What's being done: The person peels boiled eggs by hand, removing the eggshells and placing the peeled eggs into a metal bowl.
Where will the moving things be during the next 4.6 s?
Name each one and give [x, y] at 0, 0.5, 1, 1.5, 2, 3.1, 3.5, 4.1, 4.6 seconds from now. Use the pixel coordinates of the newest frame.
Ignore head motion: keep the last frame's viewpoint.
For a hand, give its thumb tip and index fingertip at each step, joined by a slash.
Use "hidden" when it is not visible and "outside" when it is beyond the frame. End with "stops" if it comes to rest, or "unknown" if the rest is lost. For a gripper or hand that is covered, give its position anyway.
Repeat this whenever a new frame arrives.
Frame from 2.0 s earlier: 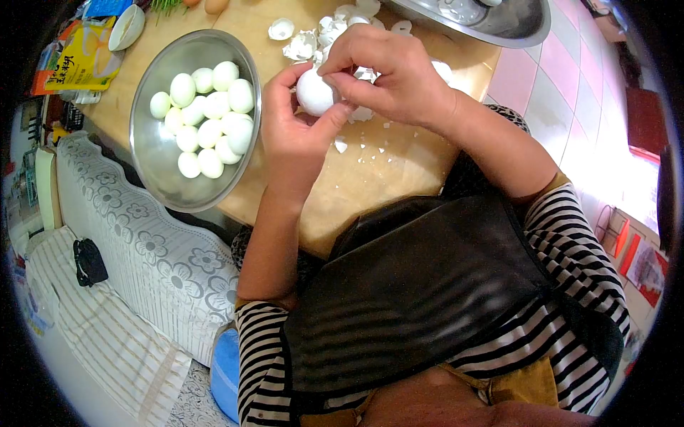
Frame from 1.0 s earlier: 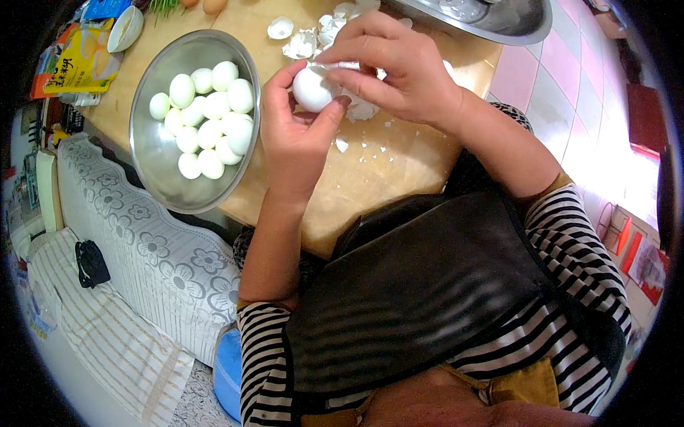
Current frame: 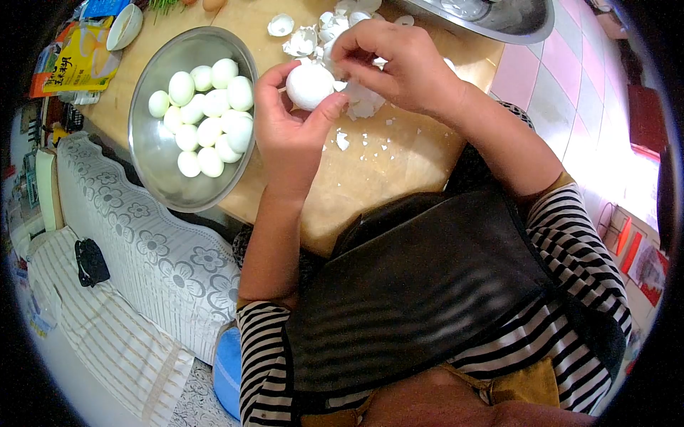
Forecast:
left hand: [343, 95]/[297, 62] [342, 99]/[300, 64] [349, 99]/[308, 64] [345, 96]/[302, 61] [343, 97]/[304, 61] [318, 91]/[296, 57] [330, 93]/[306, 56] [310, 90]/[301, 55] [340, 96]/[310, 57]
right hand: [343, 73]/[341, 59] [343, 85]/[341, 74] [345, 74]/[349, 62] [338, 83]/[334, 72] [337, 77]/[336, 66] [341, 77]/[329, 60] [350, 86]/[347, 73] [347, 75]/[337, 64] [351, 81]/[356, 69]

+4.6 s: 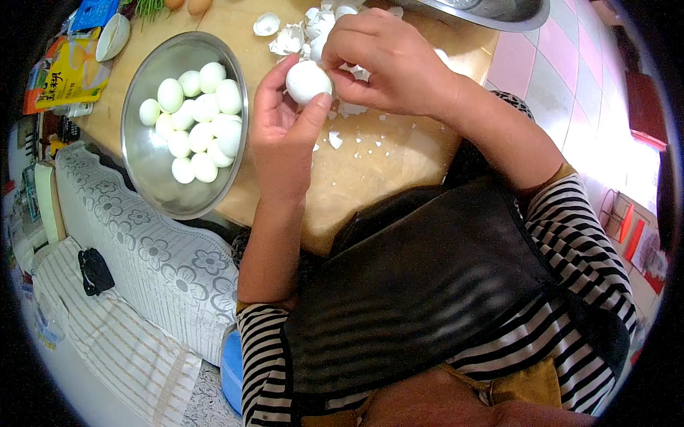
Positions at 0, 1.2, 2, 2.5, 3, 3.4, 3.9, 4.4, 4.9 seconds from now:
white boiled egg: [309, 83] [314, 89] [296, 76] [297, 78] [298, 79] [293, 79] [296, 82] stops
left hand: [327, 95]/[295, 56] [329, 97]/[301, 62] [270, 82]/[282, 52] [277, 81]/[282, 54] [284, 82]/[281, 56] [285, 83]/[274, 56] [297, 95]/[276, 60] [311, 99]/[286, 52] [303, 94]/[279, 53]
right hand: [338, 79]/[342, 66] [336, 73]/[341, 60] [327, 85]/[304, 65] [329, 88]/[319, 71] [331, 88]/[322, 78] [337, 75]/[332, 65] [315, 78]/[302, 55] [329, 67]/[302, 53] [325, 69]/[317, 56]

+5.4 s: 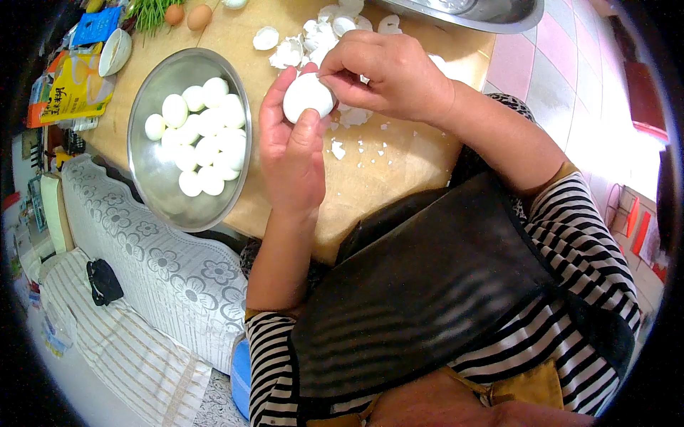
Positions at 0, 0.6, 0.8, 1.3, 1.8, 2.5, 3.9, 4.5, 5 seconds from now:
white boiled egg: [308, 98] [301, 95] [294, 97] [291, 105] [296, 104] [307, 102] [303, 114] [317, 120] [310, 119]
left hand: [309, 109]/[288, 69] [274, 103]/[290, 71] [240, 109]/[289, 72] [239, 112]/[288, 81] [252, 110]/[293, 79] [256, 104]/[298, 79] [254, 104]/[302, 88] [269, 99]/[319, 94] [260, 100]/[314, 88]
right hand: [328, 81]/[330, 73] [335, 62]/[329, 56] [336, 59]/[320, 51] [330, 101]/[321, 89] [334, 104]/[339, 93] [335, 71]/[336, 63] [330, 113]/[323, 102] [332, 106]/[334, 92] [332, 121]/[330, 106]

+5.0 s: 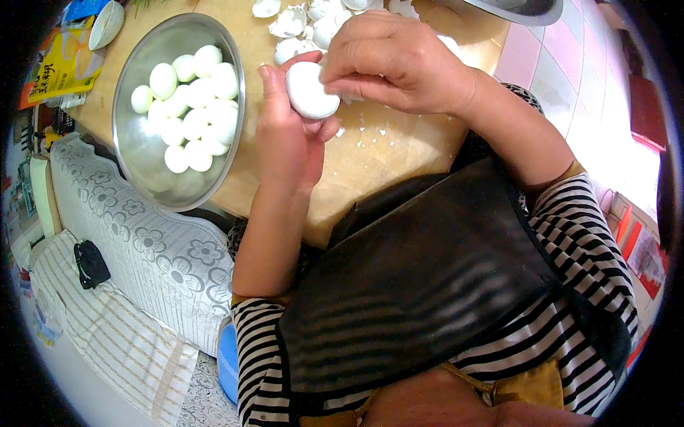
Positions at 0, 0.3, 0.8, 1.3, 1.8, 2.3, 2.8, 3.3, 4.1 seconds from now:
white boiled egg: [312, 90] [320, 90] [322, 89] [324, 107] [325, 108] [323, 88] [319, 88] [318, 87] [315, 82]
left hand: [257, 67]/[318, 58] [267, 66]/[324, 58] [280, 63]/[327, 56] [258, 68]/[323, 71] [264, 62]/[340, 80] [347, 89]/[329, 64] [348, 93]/[316, 59] [340, 88]/[318, 61] [335, 78]/[317, 59]
right hand: [339, 92]/[337, 76] [342, 82]/[345, 67] [353, 34]/[357, 22] [346, 108]/[312, 77] [342, 101]/[317, 84] [339, 66]/[324, 56] [338, 66]/[318, 58] [337, 67]/[316, 59] [334, 65]/[315, 54]

